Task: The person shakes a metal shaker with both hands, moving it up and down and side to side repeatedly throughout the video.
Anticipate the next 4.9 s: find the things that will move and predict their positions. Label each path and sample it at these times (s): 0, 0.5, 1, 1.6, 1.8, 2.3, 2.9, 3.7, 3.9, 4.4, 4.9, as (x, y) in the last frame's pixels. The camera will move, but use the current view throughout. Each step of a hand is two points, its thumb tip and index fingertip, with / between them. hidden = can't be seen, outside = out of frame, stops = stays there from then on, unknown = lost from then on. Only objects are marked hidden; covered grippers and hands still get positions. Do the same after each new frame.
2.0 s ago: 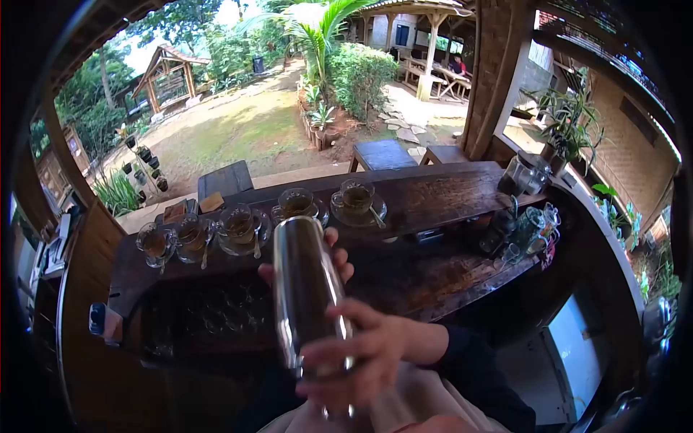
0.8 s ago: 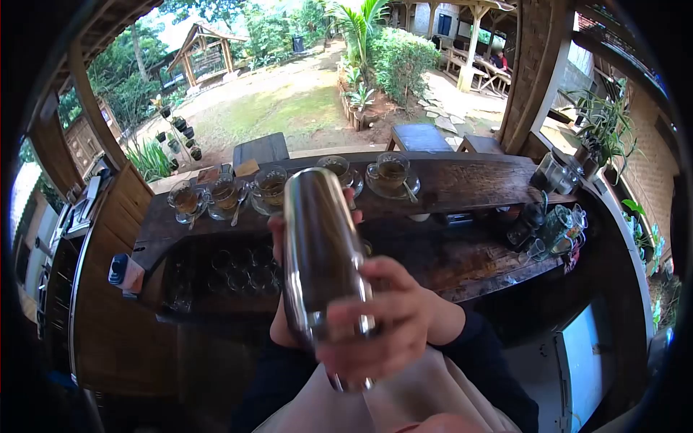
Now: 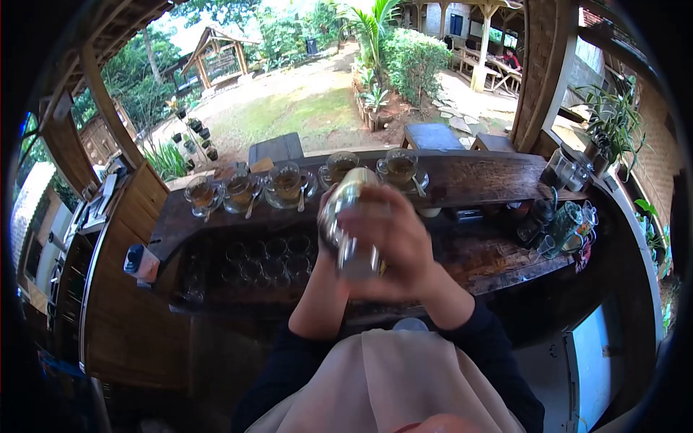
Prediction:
stainless steel cocktail shaker: (353, 216) (352, 233) (360, 251) (350, 289) (366, 229) (365, 224) (372, 221) (360, 218) (368, 261) (352, 289) (344, 298)
left hand: (325, 182)/(364, 175) (320, 190)/(365, 189) (315, 196)/(368, 187) (282, 230)/(350, 190) (323, 204)/(364, 189) (328, 197)/(367, 183) (317, 189)/(358, 182) (318, 190)/(358, 177) (306, 198)/(371, 181) (292, 222)/(365, 188) (289, 226)/(357, 188)
right hand: (345, 282)/(345, 235) (353, 315)/(351, 269) (360, 350)/(354, 322) (357, 380)/(353, 384) (369, 286)/(379, 246) (368, 273)/(377, 228) (379, 288)/(395, 236) (360, 287)/(372, 249) (366, 349)/(371, 341) (345, 358)/(347, 355) (345, 379)/(345, 387)

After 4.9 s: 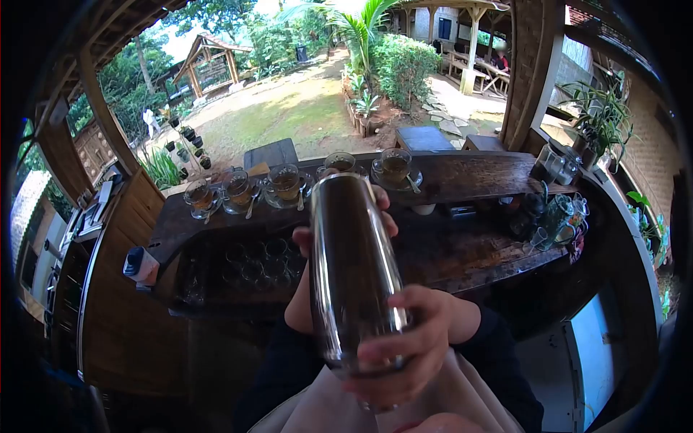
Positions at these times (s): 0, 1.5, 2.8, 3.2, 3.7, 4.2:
stainless steel cocktail shaker: (355, 276) (331, 272) (316, 258) (368, 213) (530, 166) (617, 200)
left hand: (298, 214)/(362, 178) (275, 210)/(337, 181) (270, 206)/(318, 183) (317, 188)/(352, 175) (471, 146)/(501, 149) (601, 148)/(606, 155)
right hand: (359, 357)/(361, 362) (345, 355)/(334, 354) (315, 330)/(313, 316) (380, 260)/(387, 216) (557, 211)/(571, 179) (625, 227)/(637, 220)

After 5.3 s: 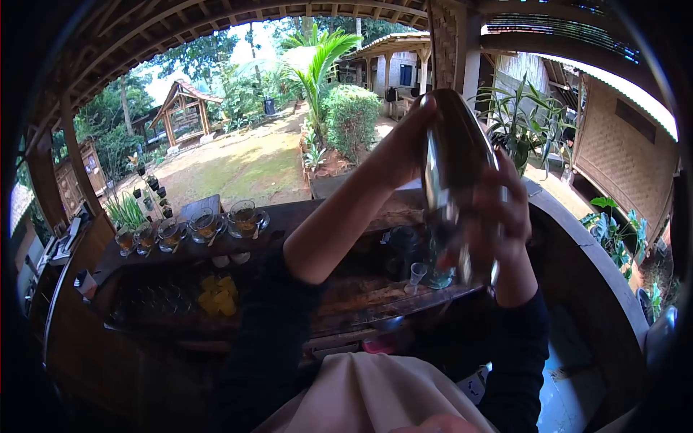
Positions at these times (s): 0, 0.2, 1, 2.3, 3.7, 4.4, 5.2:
stainless steel cocktail shaker: (460, 179) (450, 162) (412, 152) (215, 263) (120, 276) (158, 253) (279, 265)
left hand: (421, 104)/(450, 108) (428, 111)/(451, 115) (389, 130)/(411, 133) (183, 229)/(209, 215) (112, 245)/(125, 237) (156, 232)/(170, 229) (245, 242)/(280, 228)
right hand: (441, 226)/(480, 188) (431, 203)/(462, 160) (400, 184)/(412, 150) (224, 296)/(209, 285) (114, 299)/(100, 275) (150, 282)/(144, 257) (283, 298)/(280, 278)

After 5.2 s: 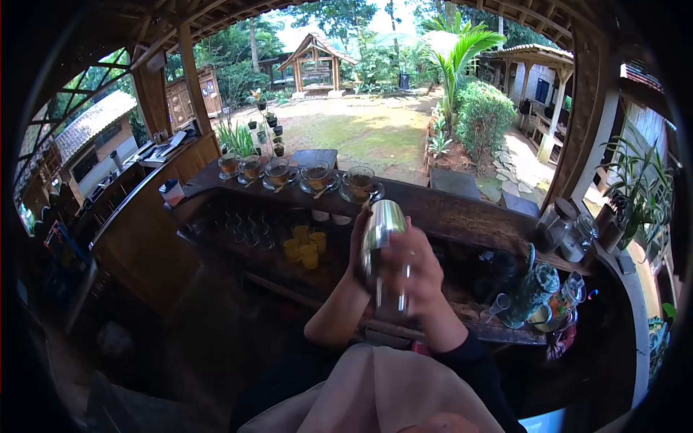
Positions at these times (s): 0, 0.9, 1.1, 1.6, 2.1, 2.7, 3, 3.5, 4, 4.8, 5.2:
stainless steel cocktail shaker: (387, 251) (269, 211) (249, 182) (229, 177) (223, 178) (258, 164) (269, 186) (424, 233) (519, 227) (533, 298) (489, 228)
left hand: (359, 213)/(399, 212) (264, 176)/(292, 168) (248, 167)/(272, 160) (240, 150)/(261, 150) (215, 150)/(240, 134) (264, 140)/(286, 137) (269, 142)/(309, 129) (407, 148)/(457, 152) (510, 153)/(526, 157) (550, 180)/(574, 188) (484, 181)/(508, 195)
right hand: (378, 287)/(385, 268) (255, 252)/(249, 240) (224, 206)/(224, 181) (205, 207)/(199, 194) (208, 209)/(203, 202) (239, 189)/(233, 172) (248, 222)/(233, 208) (397, 278)/(396, 279) (507, 251)/(534, 241) (486, 339)/(522, 359) (462, 272)/(484, 247)

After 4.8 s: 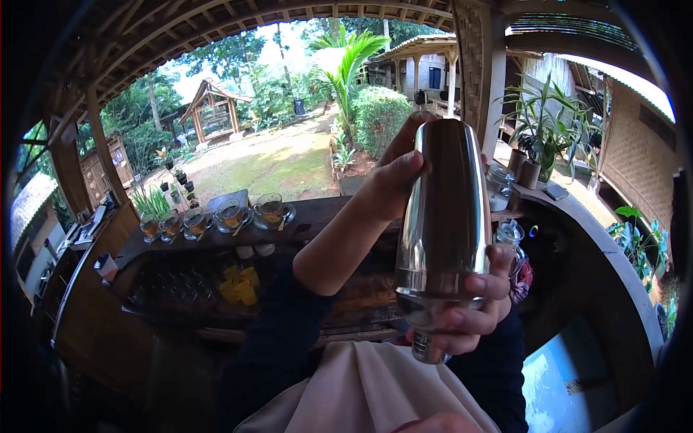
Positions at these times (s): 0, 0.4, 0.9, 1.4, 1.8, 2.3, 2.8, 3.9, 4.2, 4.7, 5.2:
stainless steel cocktail shaker: (444, 233) (387, 198) (345, 228) (308, 262) (272, 282) (215, 276) (176, 273) (347, 198) (465, 215) (499, 197) (511, 171)
left hand: (416, 129)/(446, 129) (373, 163)/(400, 167) (325, 187)/(350, 184) (293, 226)/(312, 225) (253, 251)/(270, 245) (193, 248)/(209, 232) (160, 245)/(176, 229) (336, 188)/(364, 185) (420, 151)/(450, 151) (460, 144)/(490, 146) (500, 159)/(516, 156)
right hand: (422, 292)/(462, 289) (374, 244)/(382, 211) (344, 282)/(337, 283) (314, 295)/(302, 290) (282, 305)/(271, 302) (214, 294)/(204, 292) (168, 286)/(157, 270) (329, 229)/(335, 201) (437, 286)/(477, 256) (484, 224)/(511, 201) (505, 190)/(527, 166)

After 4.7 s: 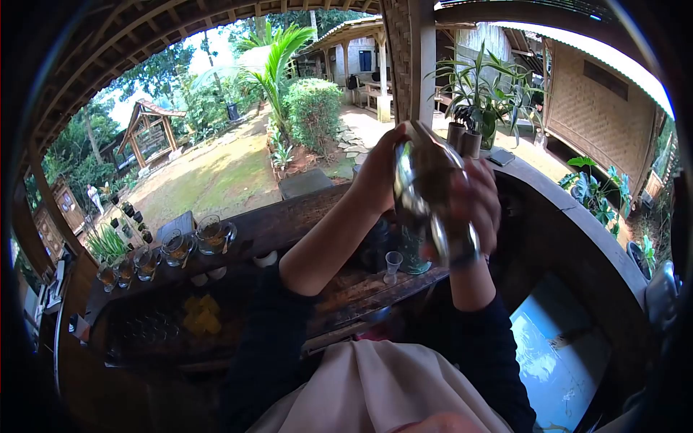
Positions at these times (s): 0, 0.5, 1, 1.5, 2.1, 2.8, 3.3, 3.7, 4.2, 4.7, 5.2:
stainless steel cocktail shaker: (432, 193) (444, 158) (449, 150) (426, 160) (464, 232) (359, 160) (288, 210) (214, 256) (173, 267) (135, 294) (118, 302)
left hand: (383, 137)/(418, 133) (430, 145)/(449, 138) (441, 150)/(451, 140) (401, 129)/(424, 129) (412, 130)/(447, 125) (335, 138)/(367, 132) (262, 189)/(291, 179) (205, 239)/(225, 220) (166, 260)/(184, 246) (130, 288)/(138, 278) (117, 293)/(124, 282)
right hand: (416, 230)/(444, 201) (438, 183)/(462, 152) (449, 163)/(474, 137) (419, 179)/(443, 145) (412, 286)/(475, 287) (347, 191)/(382, 150) (276, 252)/(282, 212) (216, 297)/(206, 267) (162, 295)/(157, 266) (123, 328)/(116, 301) (107, 330)/(97, 311)

